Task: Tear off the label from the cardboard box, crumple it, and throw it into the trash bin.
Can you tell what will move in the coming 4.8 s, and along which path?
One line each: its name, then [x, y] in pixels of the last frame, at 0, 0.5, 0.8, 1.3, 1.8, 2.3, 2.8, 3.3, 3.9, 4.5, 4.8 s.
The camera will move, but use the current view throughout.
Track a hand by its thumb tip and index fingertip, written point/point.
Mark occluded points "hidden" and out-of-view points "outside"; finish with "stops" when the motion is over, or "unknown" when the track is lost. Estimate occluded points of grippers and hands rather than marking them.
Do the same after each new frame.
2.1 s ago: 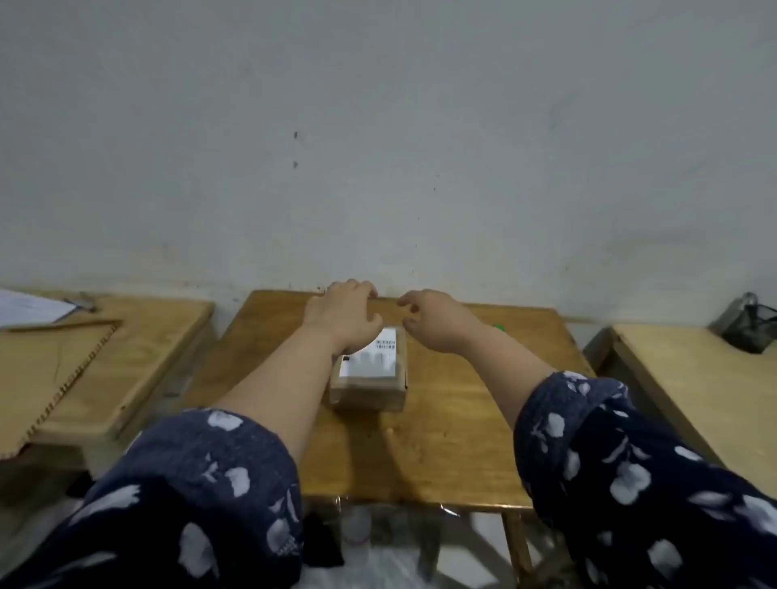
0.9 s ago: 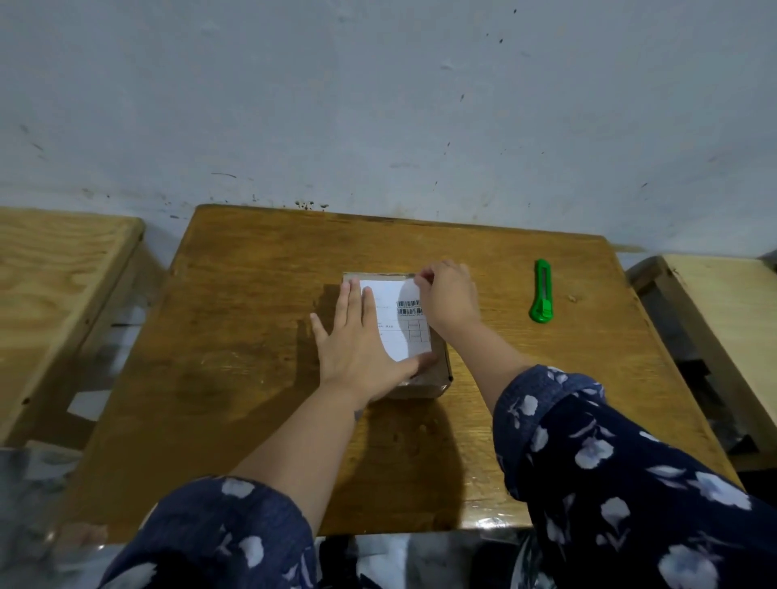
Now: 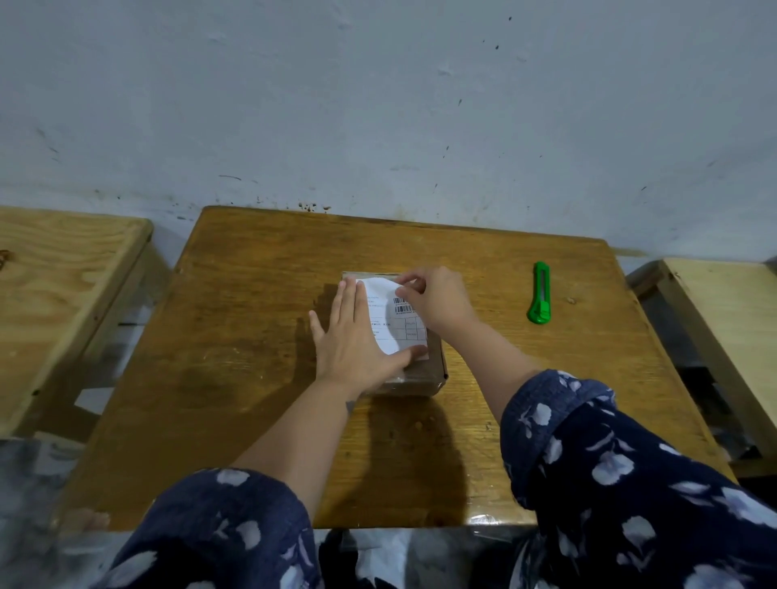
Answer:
white paper shipping label: [393, 315] [387, 324] [395, 308] [419, 293] [503, 363] [597, 491] [599, 534] [594, 543] [561, 543] [599, 551] [589, 526]
left hand: [424, 346]/[355, 277] [415, 386]/[346, 293] [413, 383]/[347, 291] [427, 293]/[407, 243] [535, 360]/[521, 324] [665, 533]/[665, 518] outside outside [583, 572]/[576, 570] outside outside
right hand: [400, 287]/[398, 279] [391, 295]/[390, 300] [413, 272]/[411, 280] [447, 257]/[441, 269] [532, 326]/[540, 344] [677, 508]/[671, 526] outside outside outside outside outside

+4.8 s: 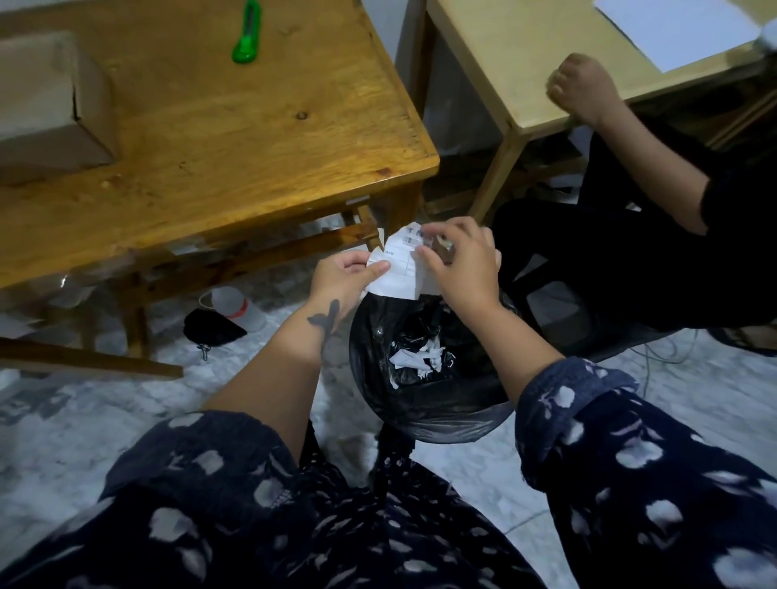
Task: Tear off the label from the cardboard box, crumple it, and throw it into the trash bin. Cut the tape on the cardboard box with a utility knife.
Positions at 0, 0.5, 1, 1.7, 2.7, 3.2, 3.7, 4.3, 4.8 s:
white paper shipping label: [398, 264] [396, 269] [394, 284] [413, 310] [416, 351] [416, 351] [416, 351] hidden hidden
green utility knife: [248, 30] [248, 30] [248, 30] [248, 30] [248, 30] [248, 30] [248, 30] [223, 31] outside
left hand: [389, 263]/[385, 262] [397, 247]/[396, 244] [389, 262]/[396, 274] [425, 289]/[424, 282] [335, 178]/[347, 177] [52, 59]/[65, 47] [33, 68]/[23, 43] [30, 66]/[22, 44] [18, 65]/[4, 34]
right hand: [419, 244]/[422, 230] [392, 253]/[394, 264] [414, 267]/[405, 273] [459, 298]/[451, 298] [370, 176]/[359, 178] [202, 83]/[199, 89] [230, 48]/[250, 36] [225, 47]/[238, 47] [79, 8]/outside

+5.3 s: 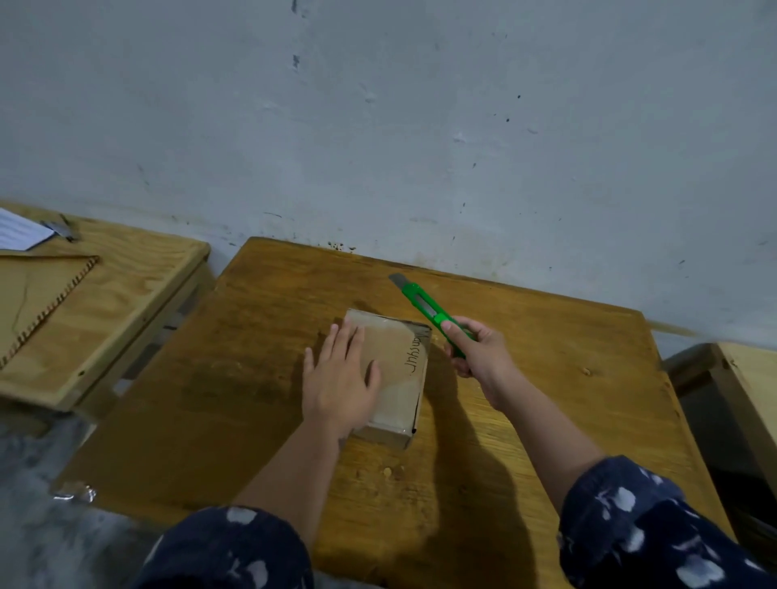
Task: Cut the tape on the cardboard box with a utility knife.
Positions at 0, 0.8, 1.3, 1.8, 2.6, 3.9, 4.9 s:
green utility knife: [435, 313] [403, 320] [398, 316] [391, 311] [386, 313] [441, 329] [477, 325]
right hand: [444, 325]/[438, 316] [418, 321]/[407, 302] [415, 314]/[389, 296] [413, 316]/[384, 288] [411, 322]/[383, 290] [485, 345]/[449, 312] [496, 339]/[479, 307]

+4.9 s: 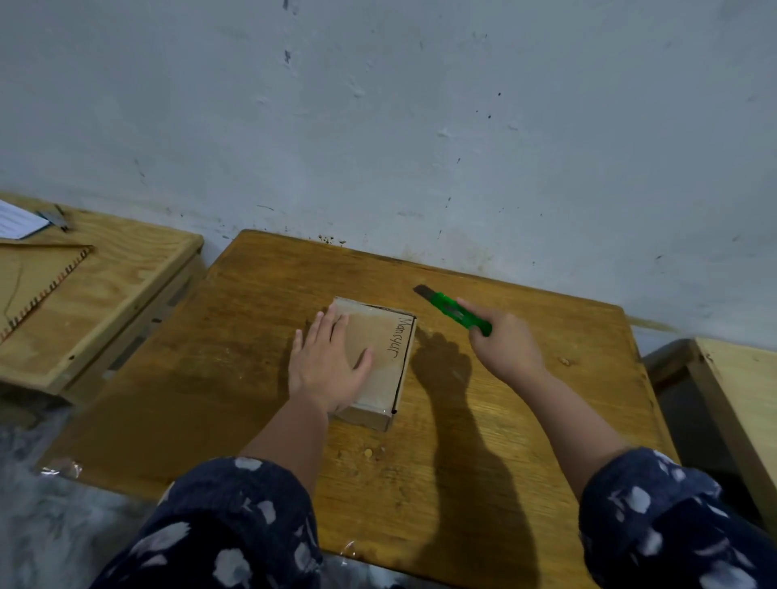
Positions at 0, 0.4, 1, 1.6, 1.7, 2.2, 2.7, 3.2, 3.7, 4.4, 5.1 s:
green utility knife: [458, 312] [437, 355] [356, 395] [320, 402] [317, 402] [318, 402] [339, 408] [401, 422] [438, 431] [366, 314] [354, 301]
left hand: [371, 343]/[343, 308] [373, 349]/[343, 309] [319, 407]/[331, 336] [323, 404]/[329, 335] [321, 404]/[329, 335] [320, 404]/[330, 335] [342, 416]/[358, 347] [339, 410]/[360, 352] [338, 410]/[359, 351] [348, 369]/[337, 320] [351, 369]/[337, 319]
right hand: [475, 325]/[459, 295] [438, 344]/[434, 323] [386, 394]/[373, 370] [362, 405]/[345, 381] [359, 404]/[343, 381] [365, 408]/[347, 383] [386, 416]/[370, 390] [448, 425]/[423, 405] [482, 445]/[458, 416] [400, 320]/[390, 299] [387, 305]/[372, 291]

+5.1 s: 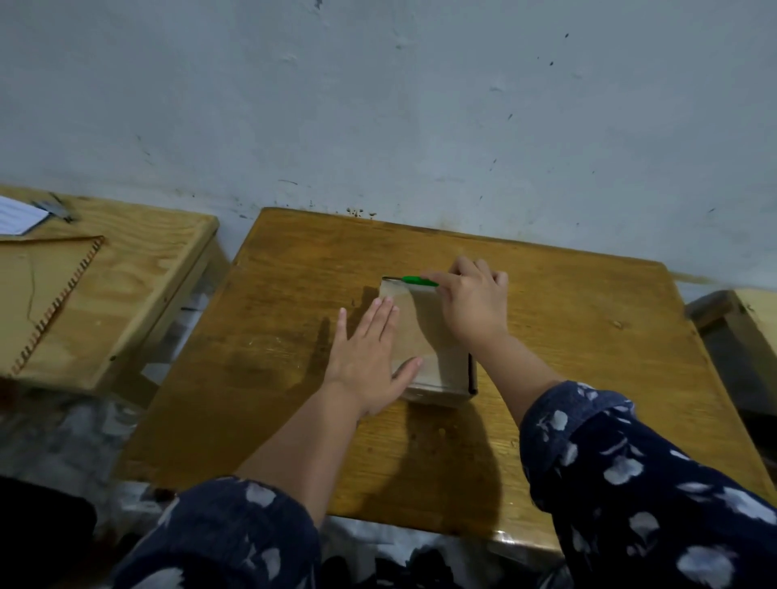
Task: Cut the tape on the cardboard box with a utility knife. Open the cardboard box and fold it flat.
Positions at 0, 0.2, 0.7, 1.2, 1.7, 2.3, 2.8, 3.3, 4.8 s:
green utility knife: [422, 282] [419, 281] [471, 287] [430, 284] [482, 280] [524, 308] [552, 310] [549, 319] [549, 319]
left hand: [421, 352]/[395, 300] [420, 352]/[395, 300] [421, 351]/[396, 300] [438, 345]/[404, 291] [437, 343]/[402, 289] [440, 335]/[406, 284] [444, 332]/[408, 282] [444, 332]/[409, 283] [428, 319]/[401, 269]
right hand: [447, 282]/[428, 268] [442, 282]/[422, 265] [495, 297]/[475, 273] [457, 286]/[435, 270] [494, 285]/[483, 266] [530, 312]/[532, 282] [546, 320]/[561, 310] [471, 318]/[472, 299] [506, 336]/[512, 305]

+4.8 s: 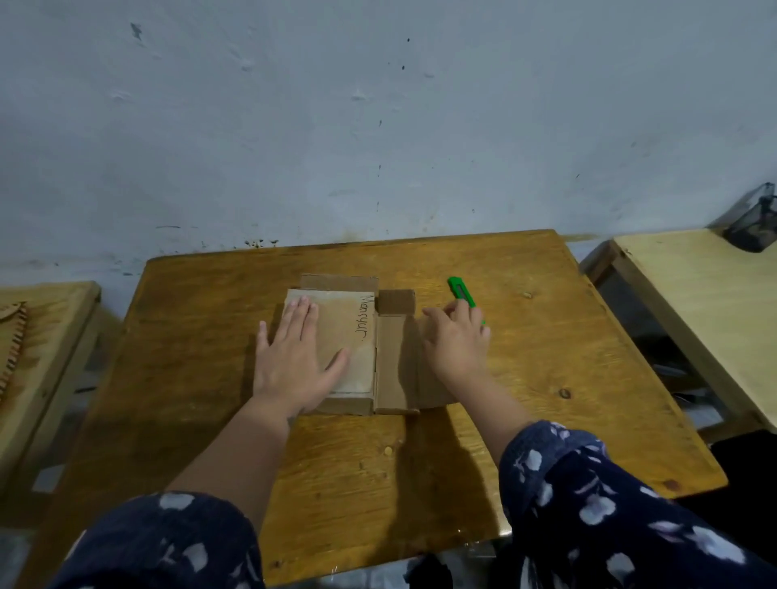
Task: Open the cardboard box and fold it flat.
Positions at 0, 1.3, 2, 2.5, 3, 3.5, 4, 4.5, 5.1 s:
small brown cardboard box: [346, 350] [342, 387] [343, 393] [343, 373] [340, 360] [339, 363] [338, 384] [333, 388] [337, 371]
left hand: [348, 341]/[311, 296] [313, 394]/[273, 338] [293, 412]/[273, 352] [296, 402]/[276, 348] [292, 398]/[270, 348] [284, 399]/[262, 353] [283, 396]/[243, 370] [215, 388]/[213, 358] [227, 385]/[211, 359]
right hand: [431, 336]/[429, 304] [425, 393]/[422, 357] [408, 354]/[407, 331] [394, 294]/[397, 258] [377, 241]/[382, 228] [369, 299]/[368, 276] [305, 447]/[320, 388] [303, 447]/[320, 390] [323, 411]/[332, 371]

